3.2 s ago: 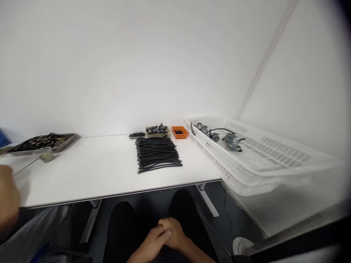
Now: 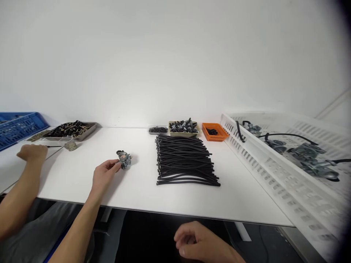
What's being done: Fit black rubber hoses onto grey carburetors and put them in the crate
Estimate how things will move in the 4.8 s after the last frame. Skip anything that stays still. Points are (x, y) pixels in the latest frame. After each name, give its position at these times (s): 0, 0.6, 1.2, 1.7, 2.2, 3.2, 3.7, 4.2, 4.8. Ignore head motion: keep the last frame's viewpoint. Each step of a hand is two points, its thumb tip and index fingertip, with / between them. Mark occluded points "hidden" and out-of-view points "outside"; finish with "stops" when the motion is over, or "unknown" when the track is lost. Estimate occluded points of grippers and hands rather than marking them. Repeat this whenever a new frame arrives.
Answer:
grey metal carburetor: (124, 159) (194, 145) (214, 135) (210, 137) (199, 139) (196, 143) (194, 144) stops
metal cap with curved black rubber hose: hidden hidden hidden (187, 117) (175, 129) (181, 140) (180, 141) stops
left hand: (123, 162)/(121, 161) (188, 142)/(185, 139) (191, 124)/(188, 122) (187, 120)/(187, 120) (181, 129)/(176, 130) (185, 139)/(180, 144) (186, 143)/(186, 140) (186, 141)/(184, 145) (187, 139)/(182, 149)
right hand: (182, 253)/(175, 245) (192, 139)/(186, 137) (213, 127)/(210, 130) (211, 130)/(209, 132) (196, 138)/(192, 138) (189, 148)/(197, 131) (189, 145)/(193, 133) (188, 148)/(195, 132) (190, 149)/(196, 132)

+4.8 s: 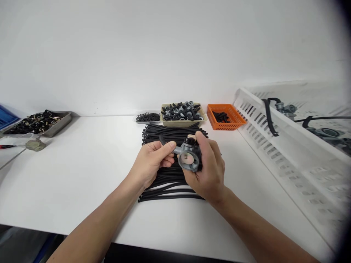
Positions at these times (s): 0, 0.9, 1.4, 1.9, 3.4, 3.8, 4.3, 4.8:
grey metal carburetor: (189, 156) (183, 156) (183, 157) (192, 153) (189, 149) (191, 146) stops
left hand: (178, 140)/(172, 152) (176, 149)/(177, 142) (179, 152)/(174, 148) (180, 148)/(173, 146) (179, 151)/(173, 143) (179, 147)/(175, 142) (179, 148)/(175, 145) (177, 154)/(180, 142)
right hand: (184, 154)/(194, 130) (179, 148)/(171, 150) (178, 148)/(173, 151) (182, 151)/(194, 129) (181, 146)/(187, 129) (184, 147)/(192, 124) (185, 148)/(193, 122) (183, 148)/(190, 125)

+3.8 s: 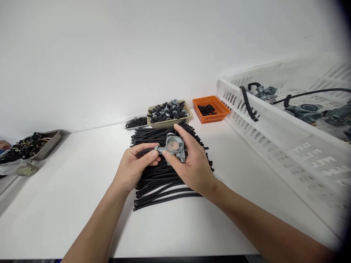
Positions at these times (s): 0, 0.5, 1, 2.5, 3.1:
grey metal carburetor: (173, 147) (173, 149) (174, 148) (176, 149) (169, 157)
left hand: (161, 150)/(159, 145) (161, 151)/(159, 148) (161, 157)/(161, 145) (161, 154)/(159, 144) (162, 157)/(158, 151)
right hand: (167, 150)/(171, 125) (168, 150)/(169, 123) (166, 150)/(170, 126) (167, 151)/(173, 125) (162, 149)/(157, 154)

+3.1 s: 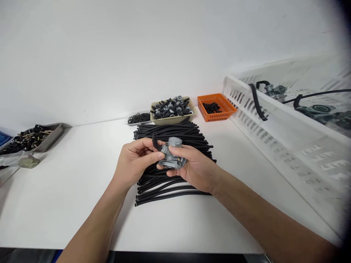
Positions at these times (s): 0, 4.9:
metal cap with curved black rubber hose: (157, 145) (145, 148)
left hand: (166, 153)/(162, 147) (157, 152)/(147, 132)
right hand: (166, 145)/(161, 150) (174, 149)/(156, 148)

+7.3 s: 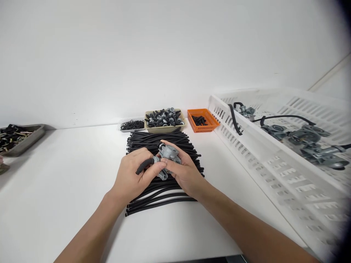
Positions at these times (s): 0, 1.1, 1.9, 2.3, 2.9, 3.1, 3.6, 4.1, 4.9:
grey metal carburetor: (167, 159) (167, 161) (168, 160) (174, 156) (166, 162) (164, 165) (162, 166) (164, 162) (160, 171)
left hand: (162, 160)/(149, 171) (164, 163)/(151, 176) (164, 164)/(152, 175) (158, 177)/(149, 157) (161, 165)/(157, 146) (157, 154)/(159, 148) (154, 153)/(157, 149) (151, 150)/(153, 146) (156, 161)/(153, 164)
right hand: (160, 158)/(160, 141) (161, 159)/(157, 144) (161, 159)/(158, 142) (163, 159)/(173, 126) (167, 160)/(169, 135) (164, 162)/(163, 140) (165, 161)/(164, 141) (169, 159)/(167, 139) (166, 165)/(154, 155)

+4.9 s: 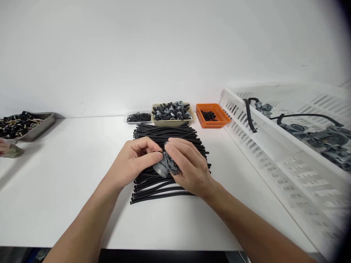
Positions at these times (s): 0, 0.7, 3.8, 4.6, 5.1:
grey metal carburetor: (167, 163) (168, 158) (176, 151) (167, 148) (156, 145)
metal cap with curved black rubber hose: hidden hidden (180, 130) (157, 133) (142, 126)
left hand: (164, 152)/(160, 155) (153, 157)/(163, 146) (187, 174)/(173, 142) (176, 155)/(163, 142) (155, 140)/(152, 141)
right hand: (173, 158)/(163, 146) (174, 155)/(167, 140) unknown

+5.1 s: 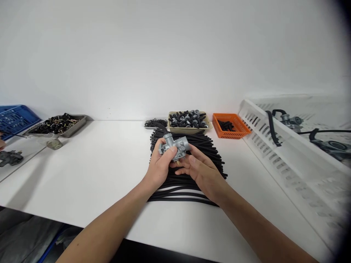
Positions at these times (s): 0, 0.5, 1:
grey metal carburetor: (175, 149) (181, 156) (192, 150)
metal cap with curved black rubber hose: (164, 131) (191, 141) hidden
left hand: (175, 144)/(171, 145) (196, 165)/(177, 145) (184, 157)/(181, 142)
right hand: (187, 152)/(177, 144) (188, 147)/(181, 154) (188, 152)/(179, 157)

